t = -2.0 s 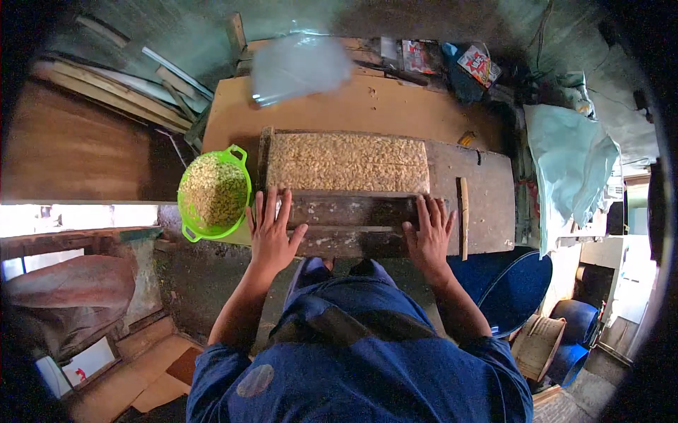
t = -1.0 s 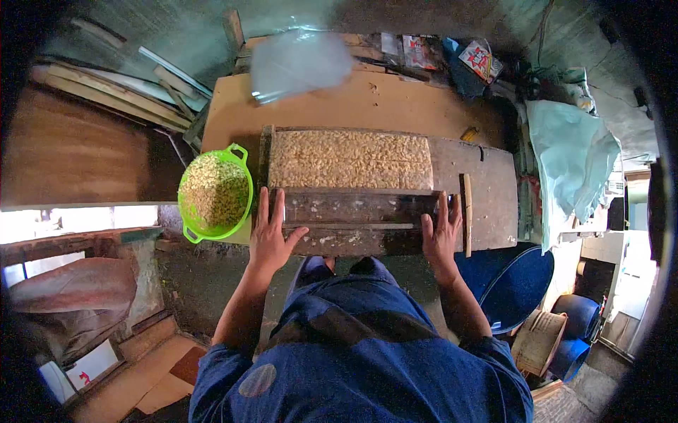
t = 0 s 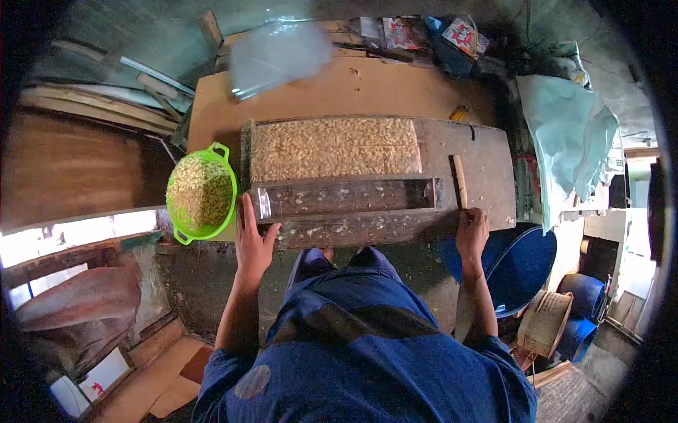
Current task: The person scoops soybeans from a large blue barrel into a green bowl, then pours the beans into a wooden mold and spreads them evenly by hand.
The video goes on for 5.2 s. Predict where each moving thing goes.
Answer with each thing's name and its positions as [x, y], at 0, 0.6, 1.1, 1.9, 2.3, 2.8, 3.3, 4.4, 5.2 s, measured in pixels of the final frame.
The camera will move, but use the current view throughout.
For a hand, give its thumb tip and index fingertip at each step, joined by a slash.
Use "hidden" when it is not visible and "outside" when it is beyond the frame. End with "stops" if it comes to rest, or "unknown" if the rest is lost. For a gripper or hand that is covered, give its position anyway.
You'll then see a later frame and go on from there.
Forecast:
green plastic bowl with handles: [201, 194] [201, 194] [201, 194] [201, 194] [203, 192] [231, 263] [280, 278] [264, 264] [225, 254]
short wooden stick: [462, 195] [453, 204] [437, 202] stops
left hand: [278, 225]/[244, 194] [273, 225]/[241, 195] [267, 228]/[237, 200] [206, 250]/[202, 244] [211, 219]/[199, 217] [221, 298]/[208, 274] [240, 288]/[252, 255] [221, 265]/[243, 248] [186, 279]/[200, 252]
right hand: [464, 213]/[470, 211] [454, 226]/[452, 226] [434, 221]/[428, 218] [422, 298]/[412, 288] [421, 300]/[414, 285] [327, 306]/[327, 236] [344, 300]/[379, 216] [317, 287]/[349, 216] [340, 253]/[343, 223]

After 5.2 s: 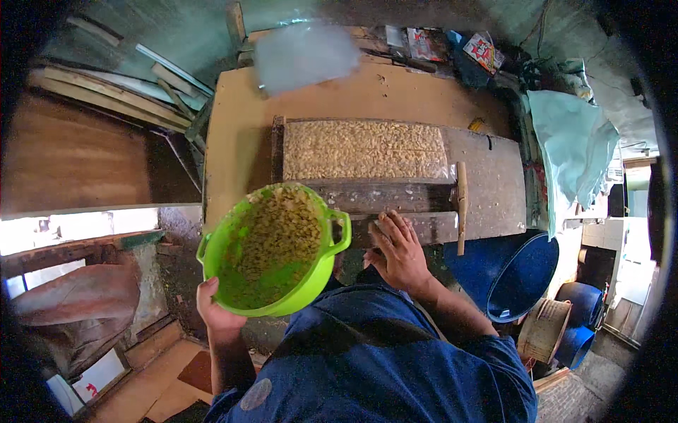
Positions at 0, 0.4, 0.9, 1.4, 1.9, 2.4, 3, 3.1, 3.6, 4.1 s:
green plastic bowl with handles: [269, 251] [339, 254] [335, 255] [332, 261] [341, 262] [384, 255] [438, 249] [449, 250] [411, 255] [357, 256]
left hand: [208, 280]/[224, 251] [277, 256]/[290, 238] [256, 251]/[292, 233] [247, 250]/[289, 237] [257, 247]/[294, 231] [307, 226]/[342, 221] [367, 221]/[389, 218] [375, 217]/[397, 216] [323, 236]/[355, 228] [274, 240]/[312, 227]
right hand: [369, 254]/[373, 224] [400, 279]/[405, 210] [395, 255]/[408, 207] [384, 268]/[411, 214] [389, 258]/[413, 215] [434, 256]/[452, 218] [474, 253]/[489, 224] [487, 253]/[502, 222] [449, 252]/[464, 216] [407, 253]/[425, 214]

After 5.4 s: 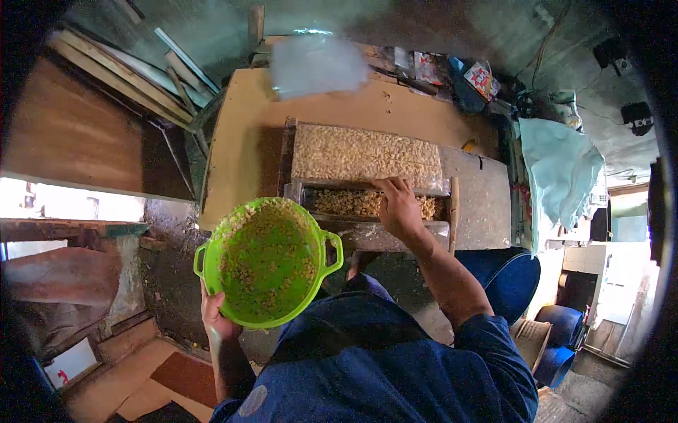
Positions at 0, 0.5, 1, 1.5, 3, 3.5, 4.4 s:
green plastic bowl with handles: [265, 262] [297, 246] [369, 259] [467, 307] [480, 299] [474, 289] [470, 284]
left hand: [221, 293]/[209, 261] [257, 279]/[236, 239] [334, 292]/[315, 240] [449, 311]/[447, 295] [493, 254]/[488, 238] [496, 254]/[490, 243] [498, 256]/[490, 246]
right hand: [387, 196]/[375, 182] [393, 229]/[390, 217] [398, 303]/[391, 272] [473, 339]/[472, 319] [472, 316]/[488, 300] [473, 290]/[475, 300] [460, 291]/[463, 294]

